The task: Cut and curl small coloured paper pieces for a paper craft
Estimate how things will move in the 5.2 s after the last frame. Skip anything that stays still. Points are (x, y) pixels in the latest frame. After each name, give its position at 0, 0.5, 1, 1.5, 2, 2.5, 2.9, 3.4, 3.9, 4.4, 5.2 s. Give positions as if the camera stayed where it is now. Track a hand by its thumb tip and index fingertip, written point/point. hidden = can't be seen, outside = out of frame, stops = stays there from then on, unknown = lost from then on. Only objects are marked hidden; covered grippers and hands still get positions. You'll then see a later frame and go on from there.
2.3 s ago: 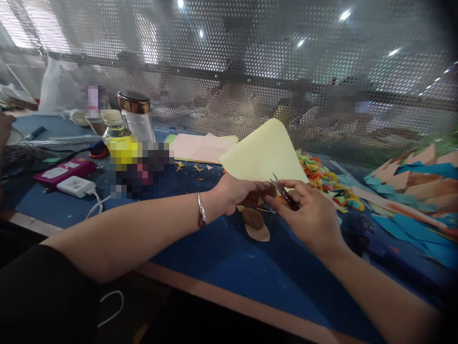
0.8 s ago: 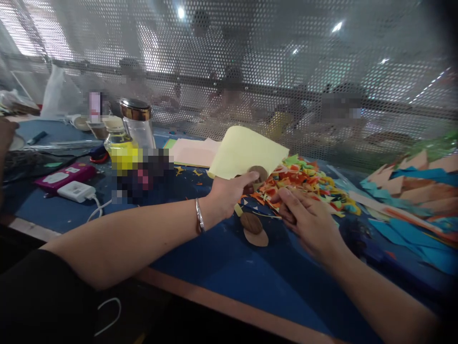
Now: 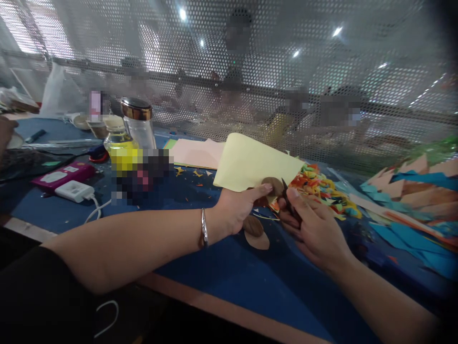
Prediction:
pale yellow paper sheet: (254, 164) (258, 160) (273, 154) (291, 162) (292, 170) (281, 171) stops
small black thread snips: (286, 193) (286, 195) (286, 196) (286, 196) (285, 197) (284, 198) (287, 203) (284, 199) stops
left hand: (278, 185)/(266, 179) (277, 183)/(268, 174) (279, 185)/(267, 165) (276, 184)/(271, 190) (276, 188)/(268, 193) (272, 186)/(265, 192) (268, 187)/(257, 193) (278, 195)/(269, 198) (286, 194)/(273, 196) (275, 194)/(267, 191) (277, 193)/(267, 192)
right hand: (285, 187)/(283, 209) (285, 188)/(284, 211) (289, 189)/(286, 213) (284, 191)/(286, 214) (285, 192)/(285, 214) (284, 192)/(282, 214) (287, 191)/(281, 214) (284, 194)/(282, 215) (284, 193)/(284, 215) (284, 192)/(286, 217) (286, 193)/(288, 217)

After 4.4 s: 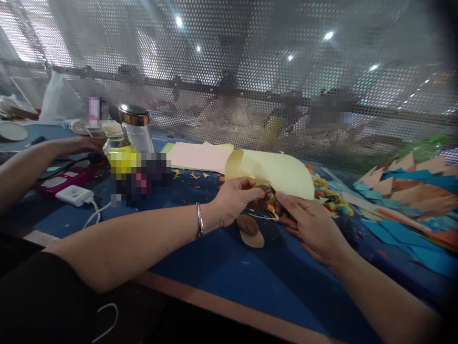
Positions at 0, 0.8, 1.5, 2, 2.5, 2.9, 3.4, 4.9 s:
pale yellow paper sheet: (272, 172) (273, 173) (266, 169) (264, 171) stops
left hand: (268, 194)/(261, 192) (270, 193)/(260, 192) (268, 196)/(260, 190) (270, 197)/(261, 191) (269, 197)/(261, 192) (269, 199)/(266, 193) (269, 201)/(272, 196) (265, 209)/(265, 207)
right hand: (275, 192)/(279, 215) (277, 193)/(281, 215) (277, 195)/(284, 217) (277, 196)/(285, 219) (278, 196)/(286, 219) (279, 197)/(285, 220) (278, 199)/(288, 221) (274, 202)/(288, 225)

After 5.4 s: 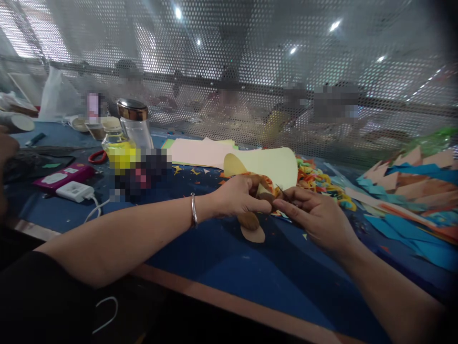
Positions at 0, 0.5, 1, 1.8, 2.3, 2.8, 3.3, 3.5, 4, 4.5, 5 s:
small black thread snips: (283, 194) (296, 188) (288, 184) (284, 191) (283, 192) (285, 189) (285, 188) (284, 189) stops
brown oval template: (266, 198) (272, 192) (269, 180) (272, 191) stops
small yellow oval paper piece: hidden (272, 185) (270, 171) (275, 182) (278, 182) (279, 182) (280, 182) (280, 183) (280, 185) hidden hidden
left hand: (270, 213)/(270, 202) (288, 195)/(274, 195) (272, 187)/(262, 185) (280, 195)/(267, 193) (279, 196)/(269, 195) (285, 195)/(275, 194) (285, 194)/(276, 193) (279, 195)/(274, 193) (275, 196)/(272, 194) (274, 196)/(274, 197) (275, 197)/(276, 199)
right hand: (271, 202)/(279, 211) (281, 194)/(283, 205) (289, 182)/(284, 201) (286, 190)/(286, 213) (286, 191)/(289, 215) (287, 188)/(287, 213) (287, 189)/(289, 214) (287, 189)/(290, 215) (285, 191)/(293, 216) (284, 194)/(292, 216) (283, 194)/(291, 216)

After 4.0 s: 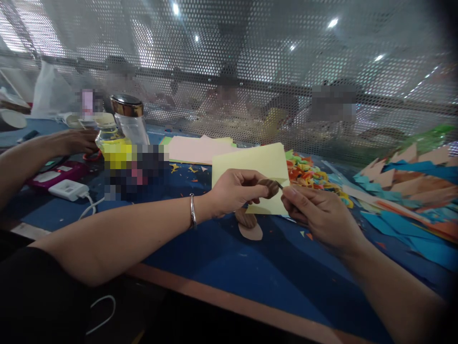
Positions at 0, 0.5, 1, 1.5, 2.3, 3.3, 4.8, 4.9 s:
left hand: (272, 193)/(270, 192) (271, 194)/(272, 195) (273, 194)/(274, 196) (271, 195)/(273, 195) (270, 200)/(267, 201) (275, 194)/(268, 196) stops
right hand: (283, 189)/(290, 213) (281, 192)/(289, 214) (281, 192)/(288, 213) (280, 192)/(290, 215) (283, 188)/(286, 208) (283, 189)/(279, 205) (274, 195)/(277, 212) (274, 195)/(278, 212)

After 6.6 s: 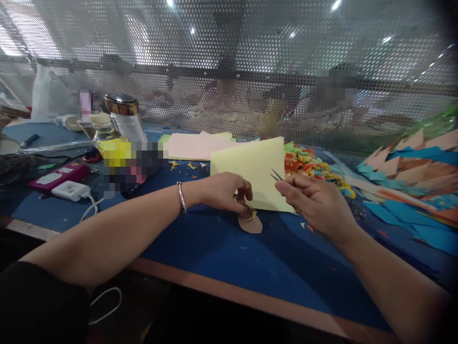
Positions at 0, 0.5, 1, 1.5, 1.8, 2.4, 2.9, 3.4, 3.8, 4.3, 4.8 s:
small black thread snips: (280, 178) (281, 178) (281, 190) (275, 200) (274, 201) (273, 206) (278, 217) stops
brown oval template: (243, 204) (239, 202) (227, 214) stops
pink oval paper piece: (251, 225) (251, 225) (251, 225) (251, 225) (253, 225) (257, 197) (261, 190) (264, 193) (263, 191) (265, 191) (267, 189)
small yellow oval paper piece: (248, 211) (248, 215) (248, 211) (243, 201) hidden hidden hidden hidden hidden (244, 205) (244, 205)
left hand: (251, 217)/(250, 205) (239, 222)/(243, 204) (243, 221)/(240, 205) (248, 209)/(244, 201) (254, 224)/(250, 216) (261, 203)/(254, 189) (276, 199)/(260, 193) (266, 192)/(263, 195) (275, 201)/(263, 195) (268, 194)/(263, 194) (271, 191)/(264, 192)
right hand: (275, 184)/(283, 199) (274, 185)/(286, 200) (265, 193)/(281, 205) (262, 205)/(277, 211) (264, 206)/(277, 210) (270, 205)/(281, 206) (276, 199)/(267, 197) (268, 196)/(270, 204) (265, 194)/(270, 203) stops

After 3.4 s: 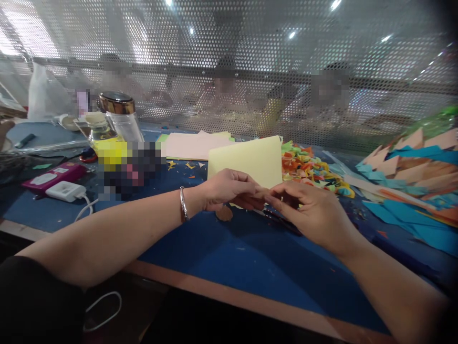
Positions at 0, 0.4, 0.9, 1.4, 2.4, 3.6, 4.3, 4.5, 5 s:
pink oval paper piece: (262, 193) (261, 191) (263, 191) (264, 189) (265, 190) (270, 183) (267, 188) (268, 190) (268, 196)
left hand: (264, 192)/(261, 195) (273, 202)/(261, 196) (266, 194)/(260, 195) (268, 191)/(262, 192) (267, 195)/(259, 184) (270, 188)/(257, 177) (267, 196)/(262, 177) (264, 200)/(264, 181) (269, 197)/(262, 192)
right hand: (266, 197)/(268, 204) (263, 195)/(268, 203) (264, 193)/(271, 200) (264, 193)/(270, 201) (263, 195)/(268, 203) (279, 196)/(281, 200) (272, 195)/(275, 203) (275, 196)/(278, 204) (270, 200)/(277, 210)

